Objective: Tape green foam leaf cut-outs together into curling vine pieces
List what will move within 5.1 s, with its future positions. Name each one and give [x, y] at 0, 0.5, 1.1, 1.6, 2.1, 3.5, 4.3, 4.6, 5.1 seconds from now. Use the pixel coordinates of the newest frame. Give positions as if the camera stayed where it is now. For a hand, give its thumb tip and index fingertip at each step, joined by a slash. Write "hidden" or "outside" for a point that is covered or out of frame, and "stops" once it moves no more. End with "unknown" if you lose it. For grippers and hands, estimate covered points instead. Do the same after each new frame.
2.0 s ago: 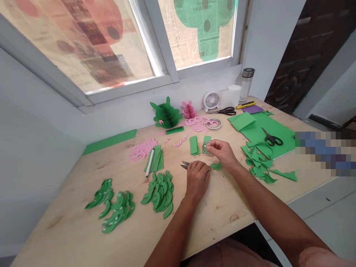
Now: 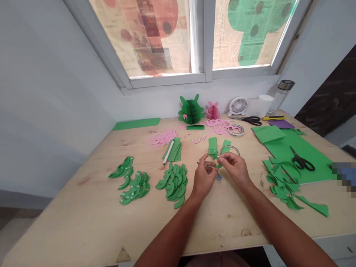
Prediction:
left hand: [218, 169]/[209, 154] [214, 164]/[213, 161] [216, 165]/[215, 165] [212, 163]/[210, 164] [213, 164]/[212, 166] [211, 162]/[208, 163] stops
right hand: [219, 158]/[220, 161] [217, 160]/[218, 161] [216, 161]/[217, 162] [215, 163]/[216, 164] [216, 161]/[216, 163] [217, 163]/[215, 165] stops

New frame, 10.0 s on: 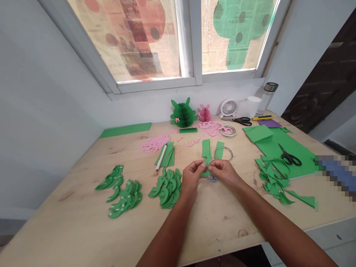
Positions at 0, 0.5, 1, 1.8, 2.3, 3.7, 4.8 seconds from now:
green wavy foam cut-out: [207, 168] [206, 170] [210, 175] [213, 176] [203, 170] [205, 171] [212, 173]
thin, nearly empty tape roll: [224, 154] [224, 154] [224, 154] [224, 154] [224, 154] [212, 157] [216, 164]
left hand: [207, 164]/[205, 162] [207, 166]/[205, 170] [211, 168]/[210, 171] [214, 171]/[213, 175] [204, 165]/[203, 167] [206, 166]/[205, 168] [213, 171]/[211, 176]
right hand: [207, 168]/[211, 173] [209, 164]/[210, 168] [211, 162]/[213, 167] [213, 160]/[214, 165] [238, 147]/[234, 146] [222, 161]/[223, 162] [224, 161]/[224, 163]

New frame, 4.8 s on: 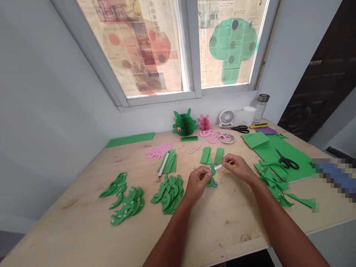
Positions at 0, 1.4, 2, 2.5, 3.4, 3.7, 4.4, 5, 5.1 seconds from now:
green wavy foam cut-out: [212, 175] [208, 171] [208, 170] [207, 170] [213, 173] [215, 174] [218, 174] [213, 172] [212, 171]
thin, nearly empty tape roll: [216, 168] [212, 162] [213, 163] [212, 162] [215, 171] [216, 172] [217, 172] [214, 169] [214, 168]
left hand: [213, 173]/[212, 179] [208, 169]/[207, 173] [207, 168]/[206, 172] [205, 168]/[205, 170] [208, 170]/[207, 174] [210, 171]/[209, 175] [212, 172]/[212, 175] [208, 170]/[207, 172] [208, 170]/[206, 172]
right hand: [223, 164]/[223, 166] [219, 162]/[219, 161] [220, 160]/[218, 155] [219, 162]/[216, 152] [213, 169]/[211, 169] [212, 170]/[211, 171] [213, 171]/[213, 172] [217, 163]/[215, 165] [217, 162]/[215, 163]

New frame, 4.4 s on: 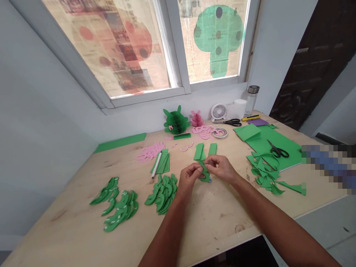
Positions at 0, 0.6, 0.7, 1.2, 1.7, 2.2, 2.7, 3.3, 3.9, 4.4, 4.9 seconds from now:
green wavy foam cut-out: [205, 171] [200, 169] [200, 168] [190, 168] [198, 186] stops
blue-handled thread snips: [209, 179] [209, 179] [209, 179] [209, 179] [209, 179] [209, 179] [209, 179] [209, 179] [209, 179] [194, 172] [199, 171]
thin, nearly empty tape roll: [210, 168] [206, 165] [206, 164] [206, 166] [206, 166] [205, 168] [207, 168] [206, 168] [182, 159] stops
left hand: [203, 169]/[204, 171] [200, 167]/[199, 169] [199, 166]/[198, 169] [191, 165]/[190, 169] [191, 173]/[191, 174] [208, 172]/[211, 165] [208, 171]/[211, 171] [208, 171]/[210, 169] [183, 160]/[183, 156] [179, 159]/[178, 156] [182, 160]/[182, 157]
right hand: [205, 167]/[205, 168] [208, 159]/[206, 161] [208, 158]/[207, 159] [212, 155]/[210, 154] [213, 155]/[210, 154] [208, 161]/[204, 160] [209, 162]/[204, 160] [209, 163]/[203, 159] [214, 156]/[210, 152] [200, 177]/[202, 175] [209, 172]/[206, 173]

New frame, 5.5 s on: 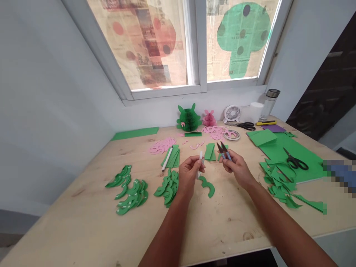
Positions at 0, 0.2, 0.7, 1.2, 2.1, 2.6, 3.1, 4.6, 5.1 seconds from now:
blue-handled thread snips: [225, 153] [217, 159] [213, 162] [215, 162] [214, 161] [217, 162] [235, 150] [300, 134] [252, 149]
thin, nearly empty tape roll: [200, 162] [202, 165] [205, 166] [206, 166] [206, 166] [206, 168] [211, 163] hidden [246, 155]
left hand: [202, 160]/[203, 159] [205, 161]/[205, 162] [208, 162]/[208, 166] [209, 163]/[208, 166] [209, 163]/[209, 166] [210, 165]/[210, 166] [212, 167]/[212, 163] [251, 157]/[249, 160] [222, 163]/[222, 161]
right hand: [223, 158]/[219, 155] [219, 159]/[213, 165] [215, 162]/[214, 171] [214, 164]/[213, 172] [214, 164]/[212, 170] [215, 163]/[213, 169] [226, 152]/[221, 158] [253, 143]/[243, 146] [229, 153]/[224, 155]

